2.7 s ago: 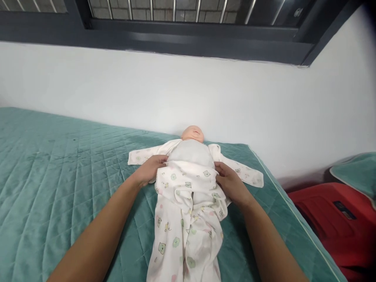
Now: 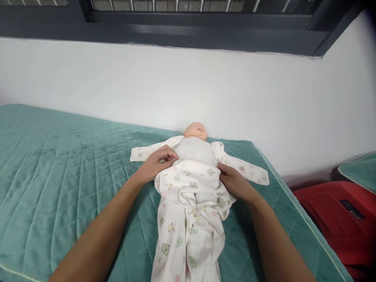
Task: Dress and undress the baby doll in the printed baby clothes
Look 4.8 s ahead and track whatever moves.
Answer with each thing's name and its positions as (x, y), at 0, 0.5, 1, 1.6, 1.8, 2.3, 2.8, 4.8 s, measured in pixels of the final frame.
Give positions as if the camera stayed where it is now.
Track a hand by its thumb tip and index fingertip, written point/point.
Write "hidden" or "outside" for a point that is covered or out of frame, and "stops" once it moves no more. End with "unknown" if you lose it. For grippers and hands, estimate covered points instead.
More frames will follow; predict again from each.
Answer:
printed baby pants: (190, 215) (191, 216) (189, 215) (188, 207) (188, 208) (188, 209) (190, 208) (191, 207)
left hand: (175, 160)/(177, 160) (186, 169)/(182, 164) (183, 154)/(178, 156) (173, 147)/(170, 150) (173, 154)/(171, 156) (168, 159)/(172, 157) (177, 162)/(181, 162) (180, 156)/(184, 155)
right hand: (216, 173)/(212, 175) (218, 169)/(218, 165) (205, 171)/(210, 168) (214, 155)/(215, 165) (213, 163)/(215, 168) (215, 168)/(214, 167) (213, 168)/(209, 163) (212, 170)/(205, 163)

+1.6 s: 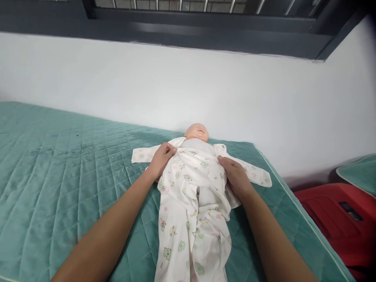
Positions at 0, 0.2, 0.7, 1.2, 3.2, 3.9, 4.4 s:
left hand: (176, 148)/(173, 151) (176, 155)/(174, 157) (171, 160)/(175, 158) (181, 164)/(185, 163) (184, 158)/(187, 156) (187, 160)/(188, 162) (185, 156)/(189, 165)
right hand: (218, 157)/(219, 167) (217, 165)/(219, 170) (219, 170)/(217, 169) (217, 170)/(212, 165) (216, 172)/(209, 165) (214, 173)/(209, 168) (213, 168)/(209, 163)

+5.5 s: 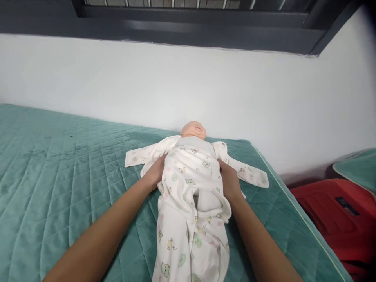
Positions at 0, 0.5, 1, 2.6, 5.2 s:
printed baby pants: (190, 207) (190, 208) (188, 210) (185, 217) (185, 217)
printed baby shirt: (222, 154) (222, 154) (222, 154) (222, 154) (233, 184)
left hand: (179, 160)/(181, 159) (171, 159)/(174, 156) (192, 152)/(189, 149) (165, 157)/(170, 151) (144, 171)/(150, 169)
right hand: (216, 168)/(207, 165) (216, 165)/(214, 161) (201, 152)/(204, 155) unknown

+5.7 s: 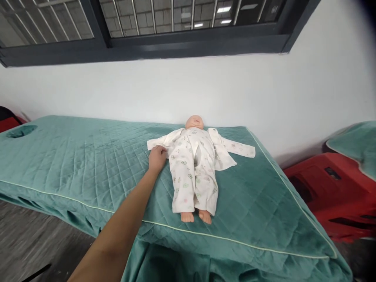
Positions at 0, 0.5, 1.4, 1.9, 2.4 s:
printed baby shirt: (220, 149) (216, 142) stops
left hand: (163, 152)/(166, 151) (177, 160)/(179, 157) (180, 165)/(180, 165) (175, 160)/(178, 156) (172, 166)/(172, 167)

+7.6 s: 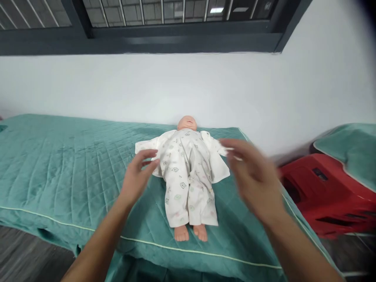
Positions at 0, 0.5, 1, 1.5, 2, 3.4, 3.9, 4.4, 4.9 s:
printed baby pants: (188, 175) (188, 175) (188, 175) (188, 175) (185, 175) (182, 191) (186, 179) (184, 189) (187, 187)
left hand: (155, 162)/(154, 154) (159, 166)/(160, 160) (160, 168)/(161, 162) (158, 167)/(160, 162) (171, 224)/(176, 214) (168, 248)/(177, 234) (190, 224)/(196, 221) (184, 261)/(190, 260) (161, 167)/(157, 162)
right hand: (219, 160)/(212, 152) (214, 169)/(207, 166) (142, 197)/(135, 192) (134, 224)/(130, 216) (190, 225)/(183, 219) (214, 239)/(205, 223) (208, 230)/(206, 232) (217, 257)/(212, 255) (209, 184)/(202, 182)

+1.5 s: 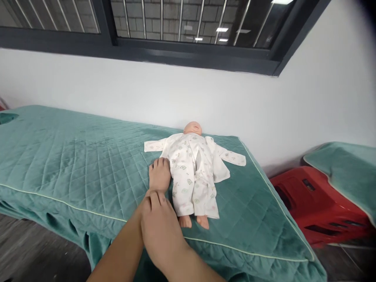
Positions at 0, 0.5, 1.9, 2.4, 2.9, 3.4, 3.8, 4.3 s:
printed baby pants: (192, 173) (192, 173) (194, 183) (195, 175) (193, 183) stops
left hand: (166, 165)/(168, 161) (182, 212)/(186, 204) (182, 229)/(189, 218) (198, 214)/(203, 212) (194, 241)/(199, 240) (169, 165)/(166, 160) (164, 161)/(163, 166) (163, 154)/(160, 154)
right hand: (148, 210)/(144, 203) (198, 214)/(192, 209) (219, 226)/(211, 212) (213, 219)/(211, 221) (221, 242)/(216, 240) (212, 183)/(206, 181) (216, 188)/(211, 190) (225, 159)/(224, 160)

